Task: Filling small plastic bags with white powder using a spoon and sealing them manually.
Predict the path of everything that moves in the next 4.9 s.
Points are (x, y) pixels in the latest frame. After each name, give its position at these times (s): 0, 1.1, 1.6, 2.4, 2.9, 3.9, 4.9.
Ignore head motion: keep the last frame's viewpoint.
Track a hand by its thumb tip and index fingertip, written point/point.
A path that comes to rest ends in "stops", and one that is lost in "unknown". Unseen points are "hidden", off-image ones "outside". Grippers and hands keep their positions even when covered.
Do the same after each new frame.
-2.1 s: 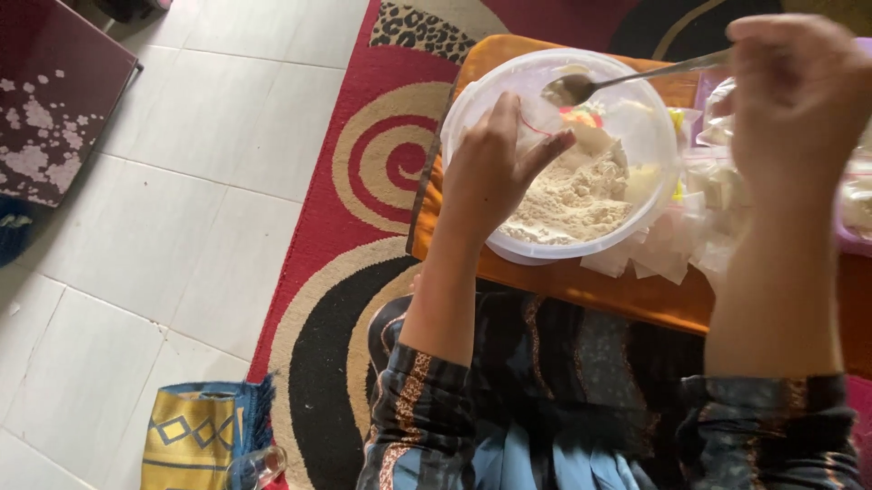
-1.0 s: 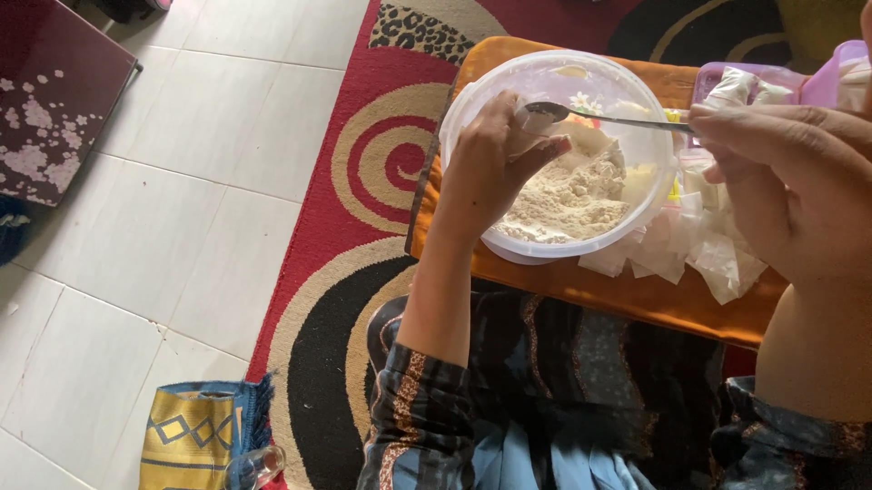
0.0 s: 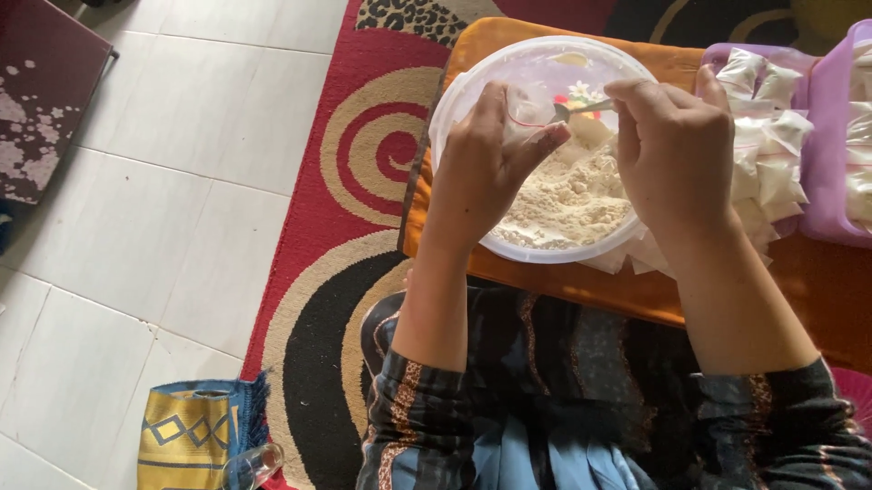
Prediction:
metal spoon: (593, 108) (605, 116) (585, 114) (632, 107) (692, 89) (686, 106) (661, 143)
small clear zip bag: (526, 117) (532, 105) (518, 98) (529, 107) (544, 130) (526, 112) (537, 119)
round plastic tub of white powder: (545, 148) (566, 143) (563, 135) (558, 148) stops
left hand: (565, 132)/(517, 96) (574, 118)/(520, 102) (552, 106)/(521, 71) (567, 120)/(522, 93) (573, 145)/(530, 126) (553, 122)/(522, 96) (556, 118)/(526, 101)
right hand: (619, 96)/(615, 88) (624, 97)/(624, 99) (634, 90)/(626, 85) (713, 68)/(709, 69) (868, 26)/(862, 15) (805, 108)/(810, 82) (775, 101)/(771, 89)

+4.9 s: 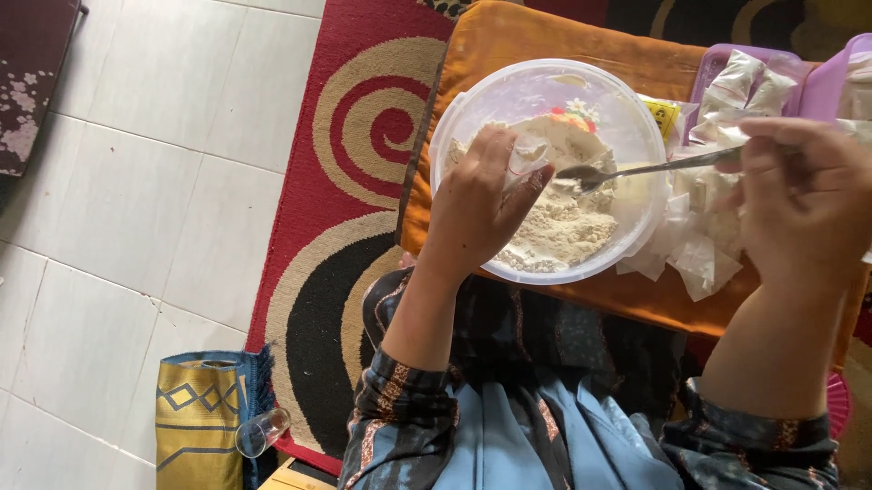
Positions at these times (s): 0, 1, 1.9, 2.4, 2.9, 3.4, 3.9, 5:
metal spoon: (647, 169) (590, 171) (624, 179) (638, 171) (680, 138) (599, 177) (603, 184) (618, 171)
left hand: (546, 168)/(517, 137) (550, 180)/(521, 145) (555, 179)/(517, 139) (561, 189)/(518, 139) (561, 193)/(524, 149) (563, 200)/(525, 144) (550, 184)/(520, 141) (554, 191)/(523, 146)
right hand: (758, 139)/(755, 128) (694, 207)/(679, 231) (671, 176)/(674, 170) (714, 145)/(715, 145) (857, 105)/(845, 87) (700, 140)/(687, 152) (696, 234)/(700, 228) (677, 138)/(673, 143)

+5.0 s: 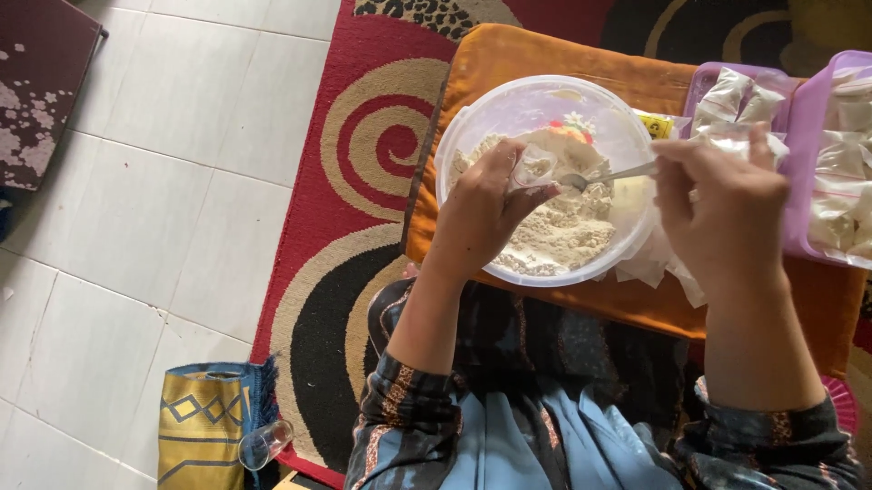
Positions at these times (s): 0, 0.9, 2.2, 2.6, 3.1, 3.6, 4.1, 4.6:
metal spoon: (613, 176) (669, 138) (615, 163) hidden hidden hidden hidden hidden
small clear zip bag: (531, 170) (542, 175) (517, 172) (507, 169) (533, 173) (544, 183) (558, 181) (544, 184)
left hand: (554, 190)/(525, 150) (562, 202)/(530, 157) (554, 189)/(512, 155) (542, 179)/(501, 159) (557, 185)/(523, 156) (563, 209)/(544, 165) (583, 215)/(559, 164) (523, 164)/(521, 163)
right hand: (666, 144)/(663, 149) (813, 103)/(815, 92) (668, 172)/(654, 161) (602, 177)/(599, 145) (553, 203)/(560, 177) (569, 189)/(561, 192) (588, 170)/(588, 168) (570, 180)/(571, 179)

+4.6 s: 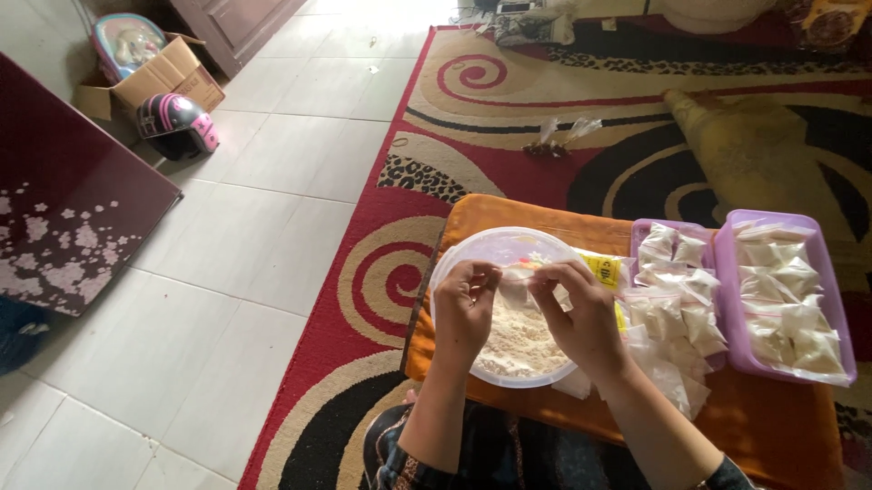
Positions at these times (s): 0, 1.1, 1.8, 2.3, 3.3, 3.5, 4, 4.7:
left hand: (499, 273)/(498, 272) (510, 278)/(513, 283) (511, 280)/(511, 283) (511, 279)/(511, 283) (508, 276)/(510, 280) (518, 283)/(518, 282) (525, 293)/(514, 279) (511, 281)/(495, 275)
right hand: (531, 282)/(531, 281) (525, 297)/(527, 300) (527, 299)/(532, 305) (526, 300)/(530, 305) (533, 292)/(526, 279) (536, 295)/(529, 283) (533, 295)/(527, 291) (540, 285)/(539, 288)

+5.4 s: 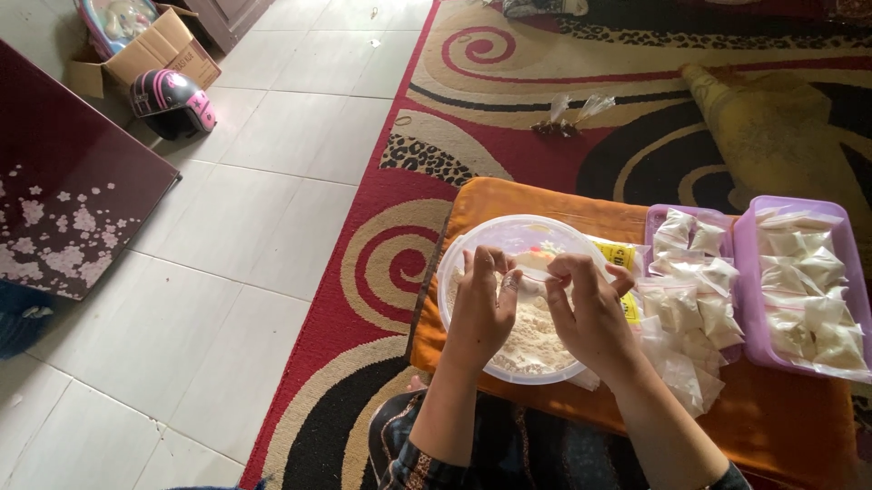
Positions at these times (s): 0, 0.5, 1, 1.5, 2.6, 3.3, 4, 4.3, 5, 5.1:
left hand: (518, 270)/(505, 268) (542, 290)/(520, 269) (536, 284)/(518, 268) (535, 289)/(525, 276) (536, 285)/(522, 273) (515, 269)/(496, 278) (535, 287)/(515, 276) (526, 279)/(503, 271) (531, 277)/(502, 277) (531, 278)/(503, 280)
right hand: (550, 283)/(550, 267) (554, 283)/(552, 267) (544, 285)/(540, 266) (544, 290)/(536, 277) (544, 286)/(536, 274) (550, 279)/(549, 272) (544, 285)/(539, 276) (555, 280)/(554, 273) (539, 281)/(536, 271) (536, 281)/(533, 273)

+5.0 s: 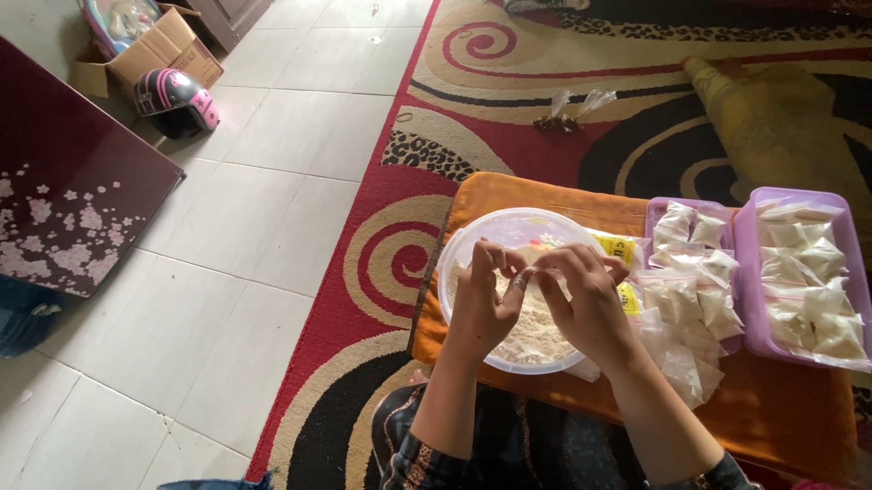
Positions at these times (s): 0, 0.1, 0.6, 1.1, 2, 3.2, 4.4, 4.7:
small clear zip bag: (529, 275) (529, 277) (527, 275) (530, 272) (788, 283) hidden hidden hidden
small clear zip bag: hidden hidden hidden hidden hidden (702, 352) (551, 288) (542, 299)
left hand: (532, 271)/(502, 271) (532, 272)/(503, 274) (517, 264)/(497, 276) (509, 257)/(488, 277) (542, 284)/(531, 271) (561, 288)/(548, 275) (539, 291)/(538, 272) (532, 286)/(529, 292)
right hand: (540, 275)/(537, 265) (537, 275)/(534, 267) (538, 274)/(538, 268) (549, 270)/(548, 266) (835, 266)/(841, 269) (699, 378)/(719, 341) (573, 276)/(585, 261) (556, 281)/(555, 279)

